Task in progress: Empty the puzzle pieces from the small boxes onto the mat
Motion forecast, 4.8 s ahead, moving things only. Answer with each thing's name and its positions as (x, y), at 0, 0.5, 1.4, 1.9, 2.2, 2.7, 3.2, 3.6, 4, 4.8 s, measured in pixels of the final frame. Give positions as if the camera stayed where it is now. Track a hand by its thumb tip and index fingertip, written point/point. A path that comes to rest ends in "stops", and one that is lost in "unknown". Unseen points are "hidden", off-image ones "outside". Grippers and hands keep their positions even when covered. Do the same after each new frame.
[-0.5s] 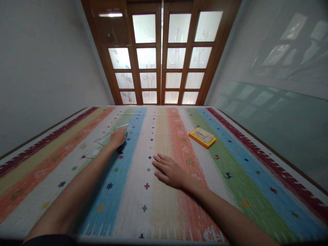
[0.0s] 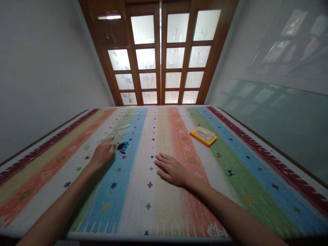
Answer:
clear plastic hinged box: (204, 133) (204, 133) (204, 133) (204, 133) (204, 133) (203, 132) (165, 159) (148, 169) (149, 168) (154, 171)
left hand: (114, 146)/(117, 138) (129, 147)/(129, 141) (132, 144)/(132, 140) (112, 136)/(116, 138) (118, 143)/(119, 143) (122, 145)/(124, 144) (153, 169)/(152, 150) (153, 179)/(155, 156) (150, 179)/(154, 155) (153, 174)/(149, 146)
right hand: (158, 173)/(153, 163) (158, 173)/(153, 163) (158, 173)/(154, 163) (158, 173)/(154, 163) (181, 142)/(179, 135) (198, 134)/(202, 132) (168, 164)/(165, 150) (154, 177)/(149, 167) (153, 172)/(147, 166) (164, 149)/(161, 151)

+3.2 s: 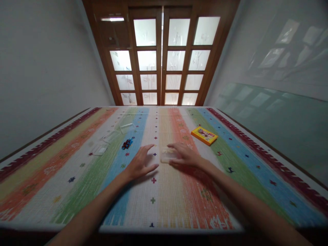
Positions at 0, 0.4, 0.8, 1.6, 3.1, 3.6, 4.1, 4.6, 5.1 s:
clear plastic hinged box: (169, 156) (153, 165) (153, 164) (159, 166) (122, 130) (127, 131) (130, 131) (132, 131) (134, 132)
pale yellow puzzle pieces: hidden hidden hidden (159, 160) (121, 139) (122, 141) (124, 141) stops
left hand: (156, 165)/(155, 147) (156, 176)/(158, 154) (153, 176)/(157, 153) (157, 170)/(153, 143) (118, 140)/(114, 126) (120, 143)/(122, 130) (121, 144)/(126, 132) (120, 143)/(128, 133) (122, 143)/(130, 135)
right hand: (171, 162)/(167, 149) (157, 174)/(152, 164) (156, 169)/(150, 164) (168, 146)/(164, 149) (161, 167)/(158, 169) stops

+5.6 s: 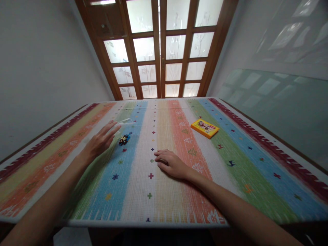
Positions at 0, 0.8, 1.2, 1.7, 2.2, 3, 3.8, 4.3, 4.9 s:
clear plastic hinged box: (126, 124) (147, 126) (147, 123) (141, 119) stops
left hand: (115, 136)/(121, 127) (144, 130)/(144, 128) (145, 131)/(147, 131) (145, 127)/(143, 123) (125, 121)/(129, 118) (131, 136)/(132, 135) (131, 136)/(133, 136) (133, 139)/(132, 133) (132, 136)/(133, 134)

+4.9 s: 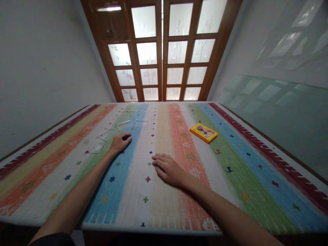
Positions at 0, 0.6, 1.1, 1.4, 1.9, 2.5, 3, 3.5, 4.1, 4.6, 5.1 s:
yellow plastic hinged box: (204, 133) (204, 133) (201, 132) (190, 138) (153, 164) (158, 160) (154, 160) (116, 134) (106, 123) (113, 123) (116, 121)
green puzzle pieces: hidden hidden hidden hidden hidden (159, 168) (153, 177) (119, 148) (109, 138) (113, 138) (119, 140)
left hand: (131, 138)/(132, 137) (112, 130)/(116, 139) (139, 151)/(129, 161) (143, 156)/(136, 165) (151, 178)/(150, 148) (149, 182)/(149, 144) (147, 161)/(150, 145) (112, 136)/(111, 125) (99, 128)/(101, 116) (106, 128)/(110, 116) (109, 128)/(112, 116)
right hand: (157, 168)/(152, 167) (185, 140)/(182, 136) (200, 138)/(202, 131) (190, 144)/(191, 136) (161, 176)/(156, 156) (173, 140)/(171, 144) (173, 142)/(169, 146) (165, 152)/(164, 161) stops

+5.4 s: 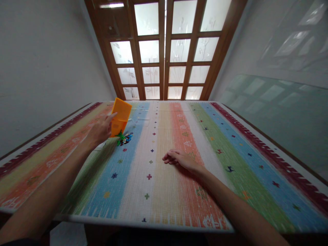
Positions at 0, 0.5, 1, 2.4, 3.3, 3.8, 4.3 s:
yellow plastic hinged box: (120, 118) (124, 119) (126, 119) (161, 145) (164, 137) (161, 125) (159, 122)
left hand: (111, 124)/(117, 114) (113, 125)/(121, 117) (113, 126)/(122, 119) (133, 140)/(127, 133) (133, 135)/(135, 133) stops
right hand: (166, 153)/(165, 160) (166, 154)/(165, 160) (165, 154)/(164, 160) (161, 160)/(166, 165) (166, 151)/(169, 154) (161, 135)/(163, 136) (160, 131)/(162, 132)

